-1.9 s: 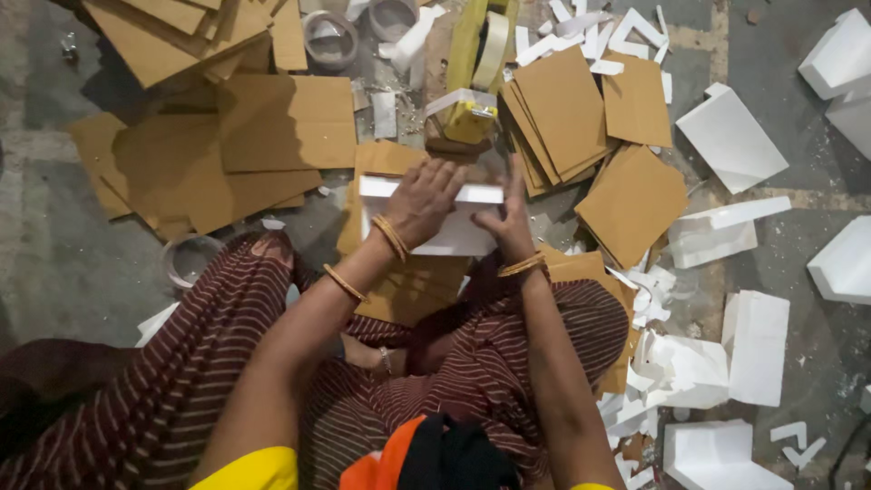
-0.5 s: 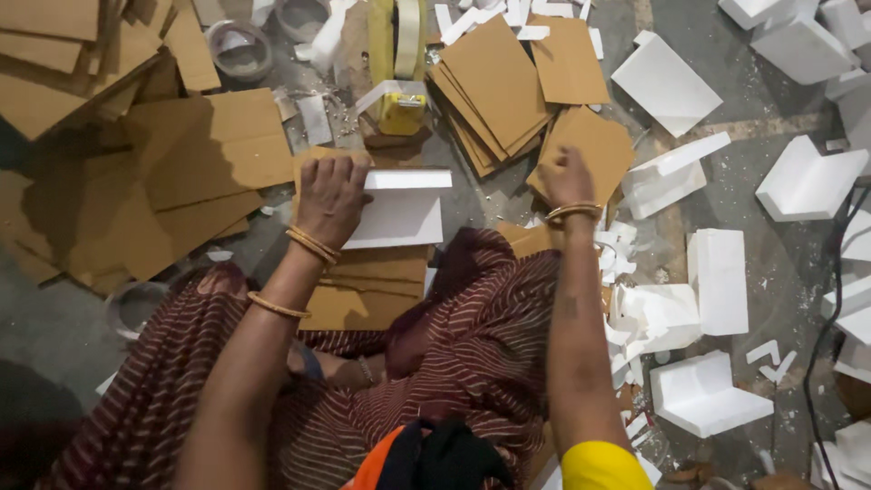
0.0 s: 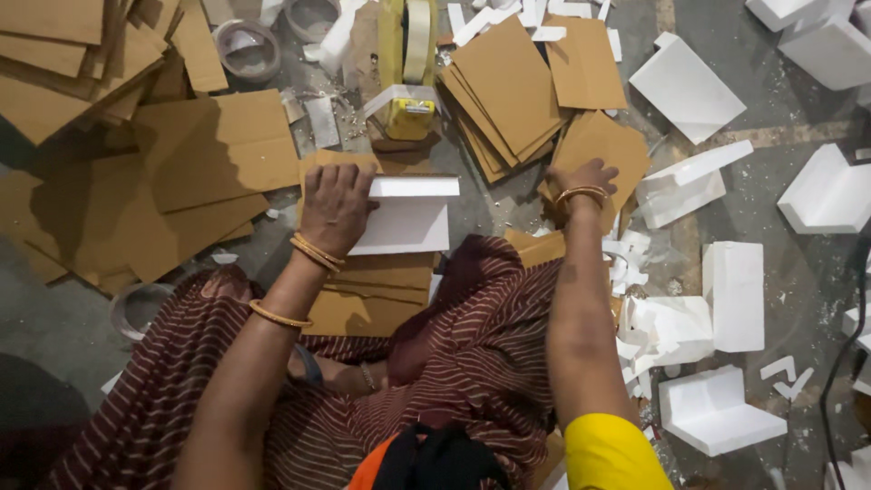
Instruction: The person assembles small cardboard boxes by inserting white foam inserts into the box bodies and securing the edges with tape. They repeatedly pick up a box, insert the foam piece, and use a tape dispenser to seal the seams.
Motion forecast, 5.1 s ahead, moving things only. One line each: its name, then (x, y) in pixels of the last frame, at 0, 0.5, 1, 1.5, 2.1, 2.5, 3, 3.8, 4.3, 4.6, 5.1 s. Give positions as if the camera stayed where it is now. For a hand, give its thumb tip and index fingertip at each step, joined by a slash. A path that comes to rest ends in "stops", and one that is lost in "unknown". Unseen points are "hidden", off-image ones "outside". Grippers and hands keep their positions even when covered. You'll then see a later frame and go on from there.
white L-shaped foam insert: (401, 214) (400, 216) (400, 219) (400, 217) (398, 193) (412, 195) (404, 194) (384, 188) (387, 188) stops
folded brown cardboard piece: (599, 161) (592, 166) (593, 169) (615, 148) (390, 242) (378, 240) (382, 239) (369, 234) (374, 233) stops
left hand: (375, 205)/(372, 168) (380, 207)/(369, 177) (385, 209)/(372, 175) (385, 205)/(371, 177) (370, 195)/(377, 174) (395, 206)/(375, 180) (360, 196)/(367, 178) (342, 208)/(316, 163) (353, 209)/(322, 175) (349, 212)/(326, 178) (333, 199)/(327, 171)
right hand: (547, 174)/(597, 169) (589, 182)/(596, 169) (568, 182)/(584, 175) (597, 189)/(607, 165) (434, 274)/(410, 246) (416, 259)/(405, 237) (462, 214)/(483, 179) (425, 215)/(448, 172) (434, 213)/(450, 171) (425, 207)/(444, 173) (438, 208)/(448, 174)

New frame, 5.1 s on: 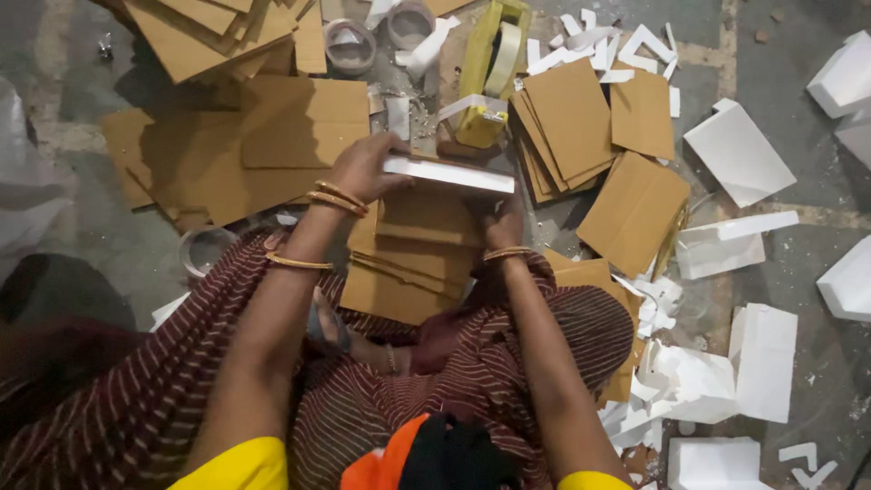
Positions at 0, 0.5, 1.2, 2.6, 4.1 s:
white L-shaped foam insert: (448, 177) (449, 179) (438, 167) (446, 159) (467, 182)
folded brown cardboard piece: (435, 212) (442, 217) (436, 205) (443, 198) (453, 215)
left hand: (399, 179)/(399, 153) (435, 174)/(442, 155) (419, 170)/(426, 153) (432, 164)/(443, 135) (420, 176)/(436, 155)
right hand: (484, 212)/(501, 182) (479, 215)/(494, 184) (521, 111)/(513, 112) (512, 158)/(512, 148) (522, 213)/(515, 177)

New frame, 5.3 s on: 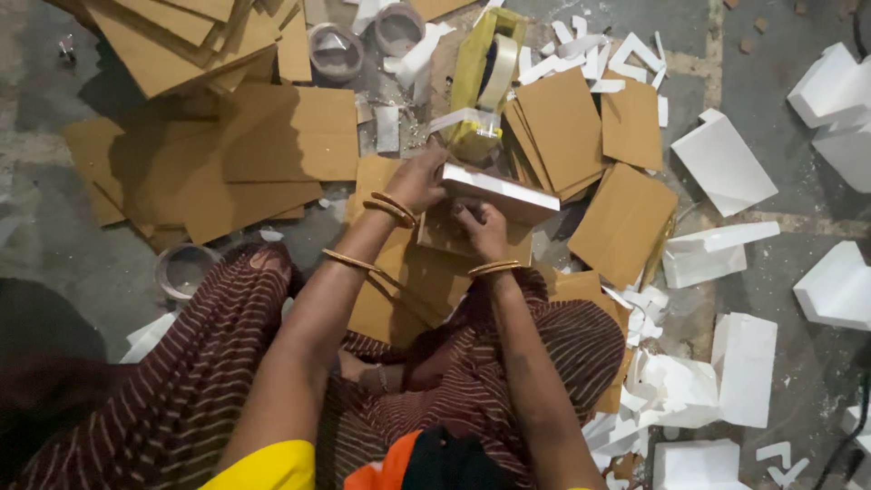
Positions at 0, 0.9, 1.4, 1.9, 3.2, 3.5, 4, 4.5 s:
white L-shaped foam insert: (497, 191) (489, 186) (475, 200) (473, 220) (489, 217) (506, 165) (423, 172) (423, 177)
folded brown cardboard piece: (479, 226) (476, 226) (472, 235) (470, 258) (476, 255) (495, 209) (423, 204) (421, 215)
left hand: (447, 188)/(451, 159) (436, 190)/(445, 161) (425, 199)/(438, 181) (426, 210)/(439, 198) (458, 213)/(493, 168) (469, 225)/(446, 156) (407, 177)/(419, 151) (408, 184)/(419, 159)
right hand: (460, 207)/(457, 201) (484, 150)/(485, 146) (461, 175)/(467, 175) (491, 200)/(496, 194) (501, 240)/(501, 206) (529, 221)/(553, 204) (490, 258)/(498, 230) (494, 111)/(490, 116)

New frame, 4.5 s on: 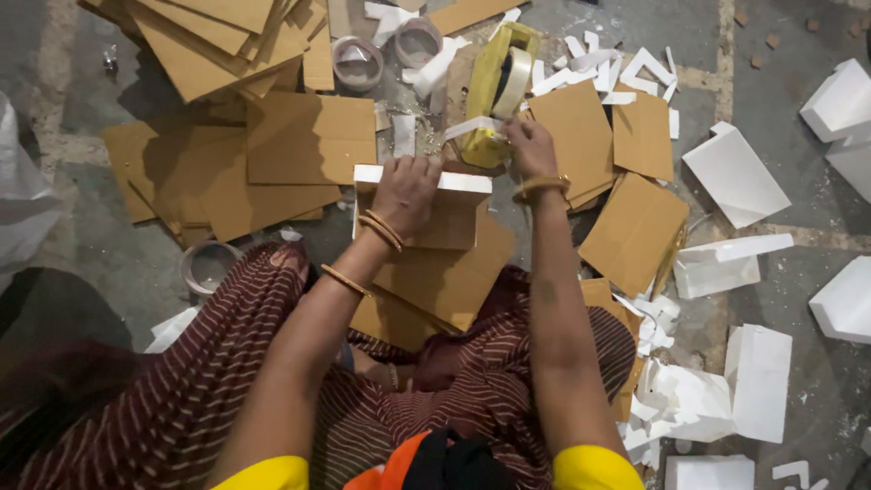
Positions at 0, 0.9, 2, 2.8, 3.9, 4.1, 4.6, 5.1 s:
white L-shaped foam insert: (438, 181) (446, 180) (456, 218) (488, 215) (513, 200) (515, 198) (512, 197) (496, 205)
folded brown cardboard piece: (435, 218) (439, 218) (438, 249) (477, 246) (496, 233) (497, 232) (494, 231) (485, 238)
left hand: (423, 188)/(435, 164) (437, 192)/(443, 175) (447, 224)/(461, 209) (433, 210)/(447, 190) (459, 206)/(468, 186) (483, 196)/(469, 187) (457, 203)/(464, 184) (445, 193)/(458, 176)
right hand: (507, 119)/(502, 124) (480, 211)/(480, 210) (483, 223)/(473, 212) (535, 235)/(533, 211) (468, 217)/(468, 210) (469, 218)/(468, 212) (511, 193)/(512, 192) (481, 175)/(484, 172)

